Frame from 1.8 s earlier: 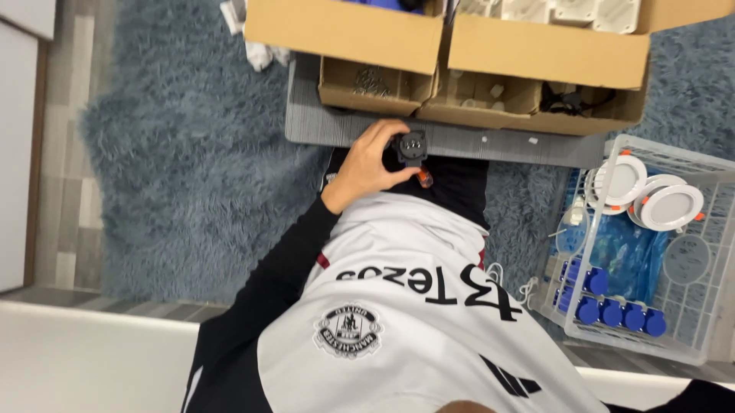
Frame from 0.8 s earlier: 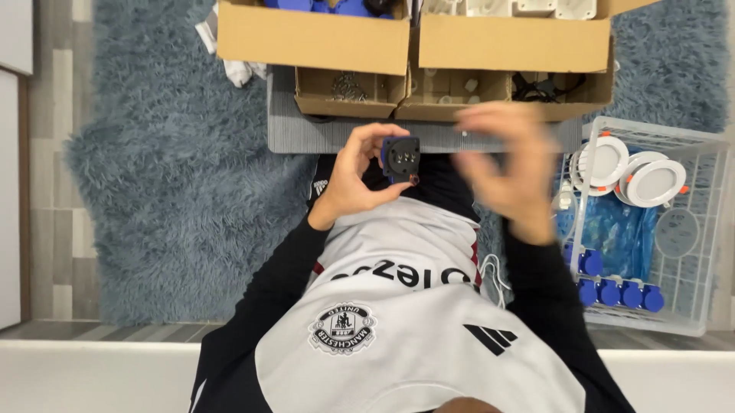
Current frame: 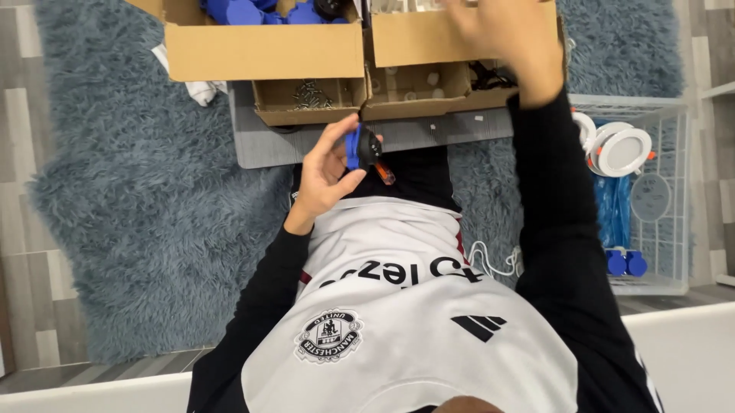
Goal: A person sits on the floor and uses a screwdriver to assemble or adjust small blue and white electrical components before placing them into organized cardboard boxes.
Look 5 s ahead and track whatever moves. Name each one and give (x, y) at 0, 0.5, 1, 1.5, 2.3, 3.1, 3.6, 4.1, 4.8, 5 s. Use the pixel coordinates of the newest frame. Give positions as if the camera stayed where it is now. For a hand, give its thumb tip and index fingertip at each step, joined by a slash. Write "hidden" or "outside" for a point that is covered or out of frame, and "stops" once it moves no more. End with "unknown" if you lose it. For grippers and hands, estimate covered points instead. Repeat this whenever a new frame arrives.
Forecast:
blue socket cover with black back: (361, 148) (358, 154) (345, 155) (364, 172) (373, 165) (345, 168) stops
white plastic socket housing: hidden hidden (438, 114) (382, 181) (387, 167) (361, 156) stops
small white threaded cap: hidden hidden hidden hidden hidden hidden hidden (400, 95) (381, 164) (380, 164)
left hand: (363, 175)/(356, 121) (369, 181)/(359, 131) (345, 179)/(344, 133) (377, 203)/(356, 151) (385, 197)/(373, 142) (359, 172)/(348, 132) (365, 172)/(354, 129) (351, 161)/(354, 135) (350, 150)/(352, 129) (356, 155)/(351, 129)

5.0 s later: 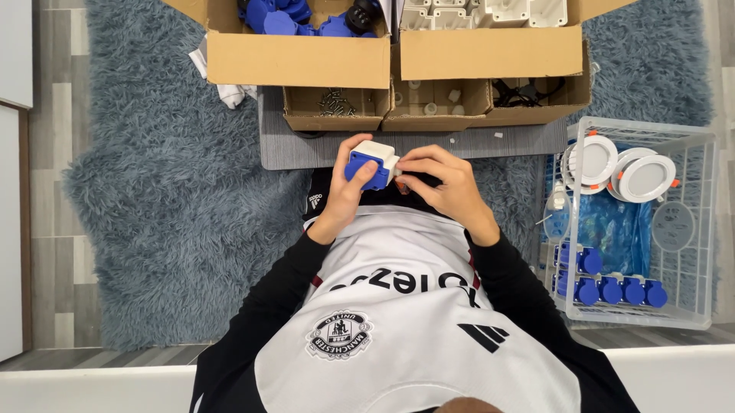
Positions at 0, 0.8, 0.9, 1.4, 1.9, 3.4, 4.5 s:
blue socket cover with black back: (365, 171) (382, 201) (386, 205) (400, 223) (373, 173) (395, 161) (399, 153)
white plastic socket housing: (379, 159) (380, 177) (384, 180) (400, 202) (392, 176) (385, 173) (394, 166)
small white threaded cap: (396, 171) (406, 181) (411, 182) (408, 180) (404, 178) hidden hidden
orange-handled screwdriver: hidden hidden hidden hidden hidden (441, 123) (410, 109)
left hand: (373, 161)/(369, 136) (403, 207)/(370, 158) (409, 212)/(375, 160) (418, 225)/(403, 183) (397, 195)/(390, 153) (409, 182)/(386, 142) (410, 170)/(406, 150)
right hand: (402, 176)/(399, 168) (401, 186)/(406, 178) (405, 184)/(409, 177) (419, 164)/(404, 190) (397, 208)/(398, 195) (429, 128)/(456, 106) (395, 114)/(412, 91)

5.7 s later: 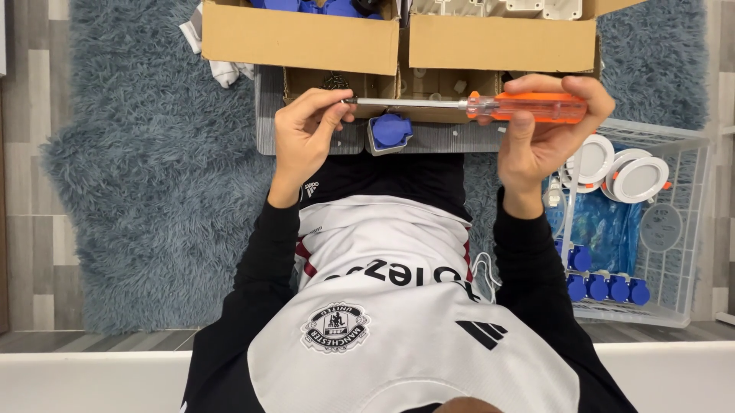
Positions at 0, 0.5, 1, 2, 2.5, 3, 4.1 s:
orange-handled screwdriver: (523, 108) (549, 69) (474, 56) (457, 48) (451, 50) (450, 57) (450, 51)
small metal screw: (347, 101) (385, 138) (398, 117) (398, 123) stops
left hand: (347, 109)/(351, 96) (391, 150)/(389, 121) (398, 149)/(393, 128) stops
right hand: (523, 110)/(568, 83) (527, 87)/(633, 27) (471, 54)/(502, 29) (416, 66)/(452, 12) (412, 70)/(446, 34) (450, 80)/(431, 27) (426, 68)/(436, 35)

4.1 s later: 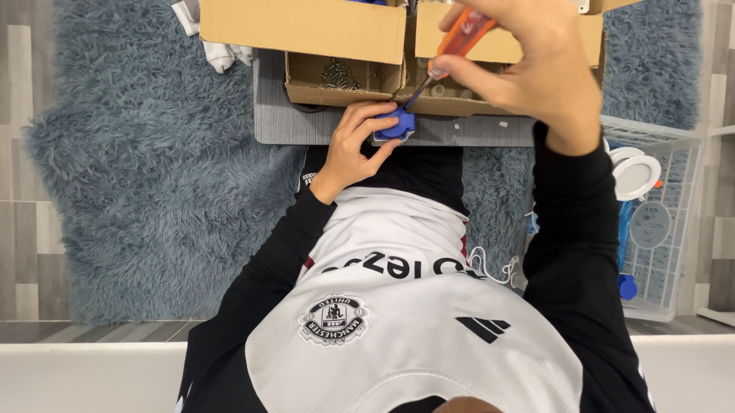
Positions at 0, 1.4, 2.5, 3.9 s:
orange-handled screwdriver: (463, 37) (461, 58) (458, 51) (524, 29)
left hand: (398, 142)/(397, 121) (397, 141)/(395, 121) (398, 140)/(395, 121) (460, 301)/(457, 301)
right hand: (437, 54)/(449, 19) (446, 84)/(443, 6) (431, 78)/(445, 19) (508, 28)/outside

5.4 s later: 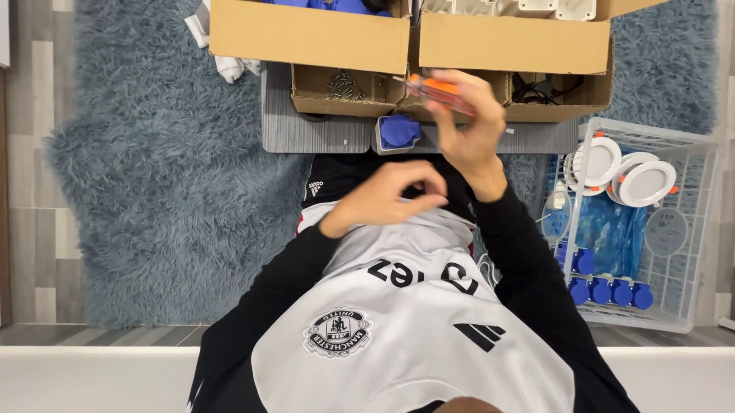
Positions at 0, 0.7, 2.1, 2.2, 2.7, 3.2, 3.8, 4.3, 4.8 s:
orange-handled screwdriver: (441, 93) (521, 129) (565, 117) (554, 114) (505, 99) (477, 99) (479, 96) (465, 104) (461, 93)
small metal screw: hidden (357, 118) (412, 153) (411, 152) (405, 142) stops
left hand: (435, 202)/(436, 196) (354, 129)/(355, 108) (396, 167)/(382, 134) (399, 167)/(387, 134) (409, 155)/(397, 128) stops
right hand: (428, 104)/(458, 86) (538, 133)/(572, 115) (557, 126)/(638, 93) (548, 124)/(626, 95) (498, 115)/(551, 62) (432, 113)/(483, 53) (421, 95)/(479, 47) (453, 129)/(456, 65) (416, 98)/(457, 40)

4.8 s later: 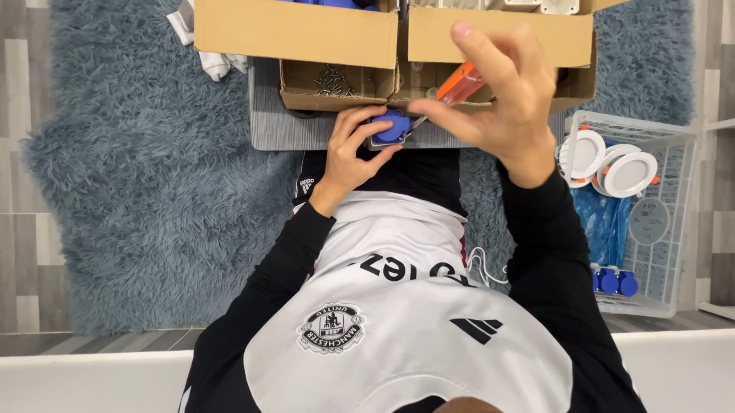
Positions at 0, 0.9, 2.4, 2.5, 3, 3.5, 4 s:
orange-handled screwdriver: (461, 85) (461, 79) (458, 104) (462, 108) (452, 102) (474, 112) (562, 77)
right hand: (414, 90)/(458, 30) (438, 105)/(452, 38) (432, 104)/(447, 57) (458, 123)/(446, 74) (425, 118)/(448, 64) (443, 122)/(489, 72) (547, 81)/(589, 51)

